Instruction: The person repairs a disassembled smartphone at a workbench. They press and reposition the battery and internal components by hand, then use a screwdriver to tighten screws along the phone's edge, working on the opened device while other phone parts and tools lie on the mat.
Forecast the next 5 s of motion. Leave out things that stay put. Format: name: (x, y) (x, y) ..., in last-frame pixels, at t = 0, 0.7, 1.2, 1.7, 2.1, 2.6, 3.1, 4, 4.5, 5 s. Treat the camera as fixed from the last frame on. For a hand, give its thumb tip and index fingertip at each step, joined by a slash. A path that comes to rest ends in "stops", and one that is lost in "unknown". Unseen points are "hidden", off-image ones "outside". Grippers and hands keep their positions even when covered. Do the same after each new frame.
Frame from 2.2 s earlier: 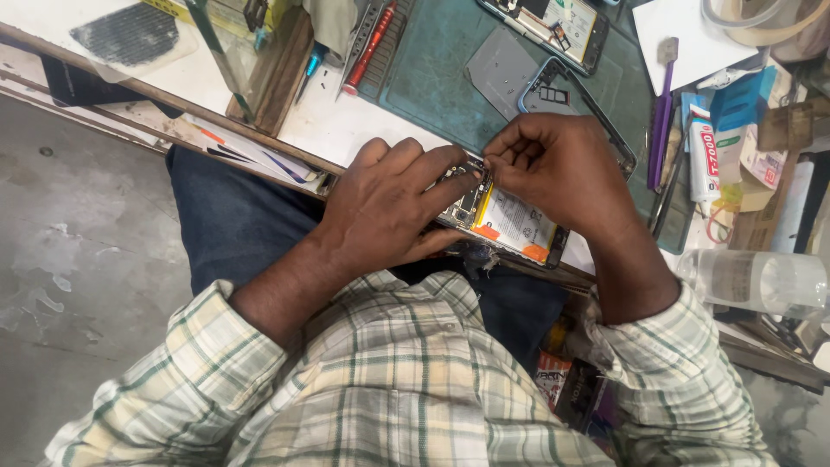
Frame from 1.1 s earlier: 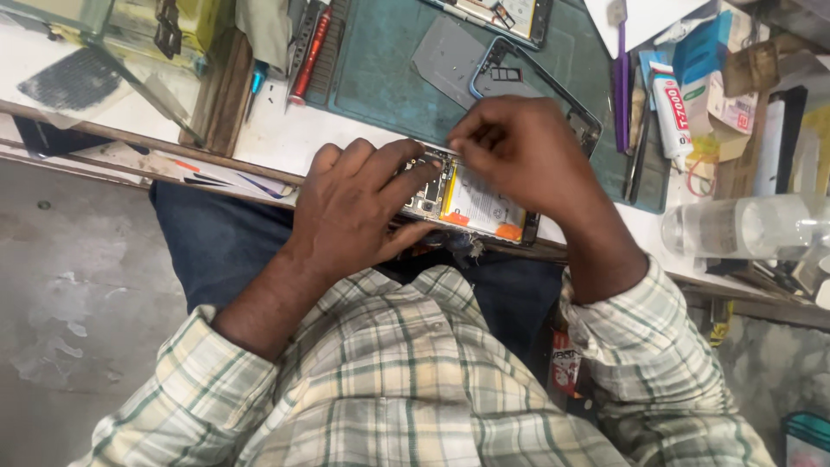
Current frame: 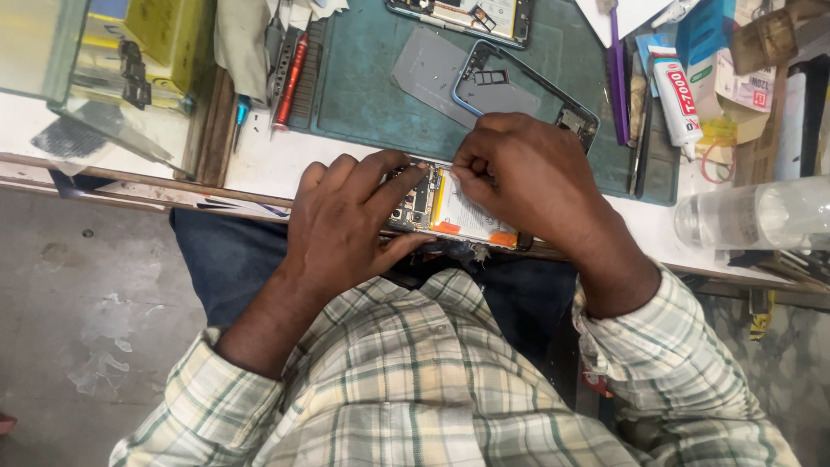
left hand: (423, 246)/(417, 172) (435, 204)/(422, 164) (424, 161)/(422, 153) (418, 173)/(417, 157) (428, 181)/(424, 165) (424, 192)/(435, 170) (427, 197)/(438, 176) (430, 184)/(428, 167) (424, 183)/(434, 158) (419, 177)/(429, 160)
right hand: (465, 177)/(471, 166) (471, 173)/(474, 161) (462, 171)/(465, 161) (468, 175)/(457, 163) (483, 180)/(463, 168) (486, 186)/(464, 174) (472, 190)/(461, 177) (470, 184)/(460, 169) (470, 180)/(457, 170) (461, 174)/(450, 164)

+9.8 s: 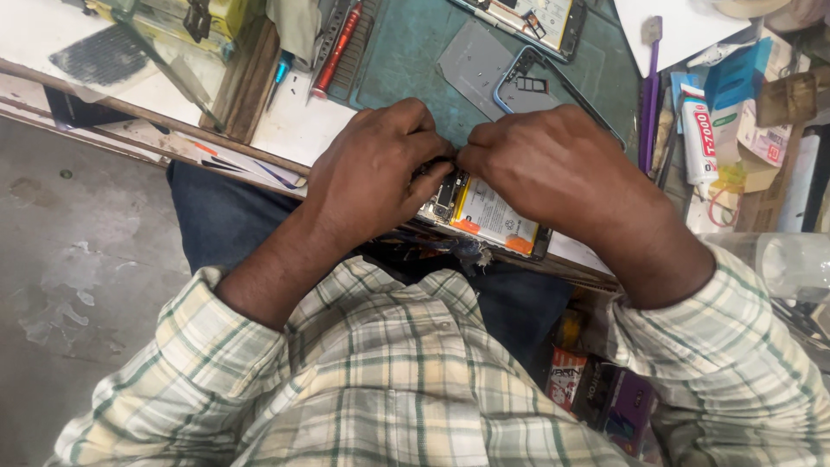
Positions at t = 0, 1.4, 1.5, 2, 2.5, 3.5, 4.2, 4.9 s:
left hand: (444, 173)/(442, 156) (428, 165)/(451, 152) (432, 162)/(450, 149) (419, 162)/(447, 148) (480, 224)/(478, 167) (482, 237)/(518, 184) (478, 260)/(526, 188) (483, 253)/(530, 192)
right hand: (483, 163)/(478, 160) (496, 194)/(480, 169) (511, 194)/(492, 173) (555, 220)/(534, 192) (530, 218)/(529, 182) (505, 267)/(571, 160) (537, 218)/(548, 206) (540, 214)/(551, 206)

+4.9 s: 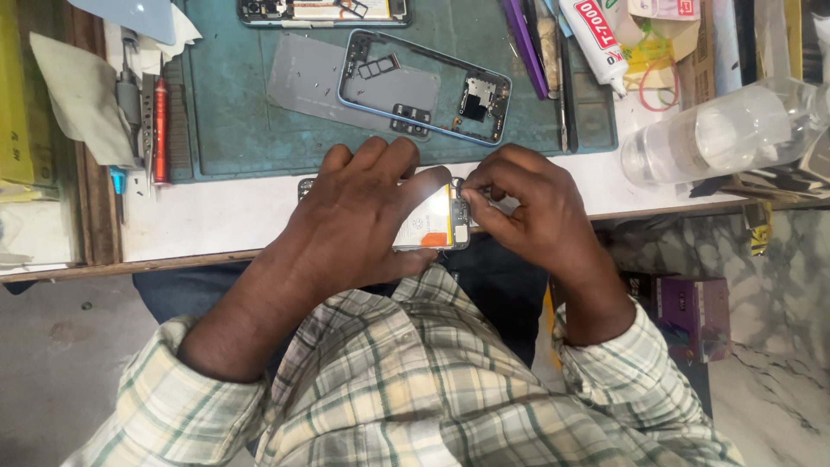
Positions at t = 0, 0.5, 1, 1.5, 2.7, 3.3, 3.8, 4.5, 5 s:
left hand: (424, 259)/(439, 183) (427, 256)/(447, 177) (430, 268)/(447, 184) (432, 267)/(447, 184) (440, 268)/(453, 180) (443, 261)/(454, 181) stops
right hand: (464, 198)/(474, 185) (467, 193)/(478, 183) (487, 194)/(488, 182) (477, 203)/(485, 194) (486, 205)/(479, 193) (491, 225)/(476, 199) (486, 200)/(483, 187) (481, 204)/(471, 187) (475, 204)/(468, 187)

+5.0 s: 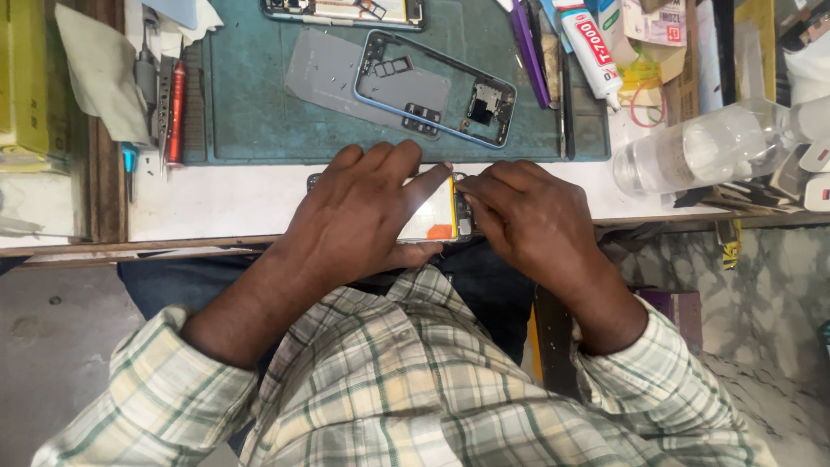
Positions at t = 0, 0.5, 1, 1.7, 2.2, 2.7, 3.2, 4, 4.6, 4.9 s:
blue phone mid-frame: (434, 90) (434, 90) (434, 90) (434, 90) (443, 89) (440, 93) (482, 52) (589, 148) (415, 194) (386, 198)
left hand: (431, 255)/(445, 168) (400, 270)/(370, 152) (400, 263)/(368, 167) unknown
right hand: (471, 202)/(465, 185) (466, 193)/(453, 171) (467, 193)/(454, 173) (479, 185)/(457, 166) (503, 98)/(505, 69) (478, 157)/(490, 49) (518, 127)/(563, 27) (594, 226)/(792, 78) (365, 264)/(351, 173) (355, 260)/(323, 158)

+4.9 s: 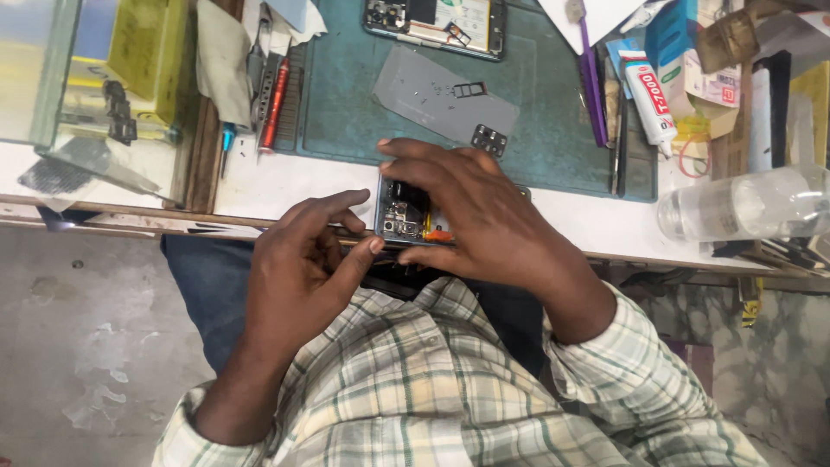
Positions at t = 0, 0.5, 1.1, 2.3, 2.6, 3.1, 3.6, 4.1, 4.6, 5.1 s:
opened smartphone with exposed battery: (447, 214) (454, 213) (449, 213) (445, 224) (443, 234) (447, 243) (443, 264) (439, 262) (434, 263) (429, 271)
blue phone mid-frame: (453, 211) (454, 213) (449, 213) (445, 224) (442, 234) (447, 243) (443, 264) (439, 262) (434, 263) (429, 271)
left hand: (375, 244)/(364, 195) (378, 245)/(371, 198) (397, 289)/(398, 275) (378, 268)/(365, 220) (373, 263)/(356, 217) (381, 278)/(363, 209) (365, 258)/(393, 239) (361, 254)/(387, 237) (356, 256)/(384, 243) (346, 247)/(382, 252)
right hand: (401, 265)/(394, 166) (473, 273)/(477, 166) (470, 262)/(465, 169) (495, 273)/(509, 180) (489, 281)/(504, 183) (496, 289)/(505, 184) (493, 308)/(507, 207) (495, 315)/(512, 212) (498, 303)/(510, 213) (489, 306)/(502, 219)

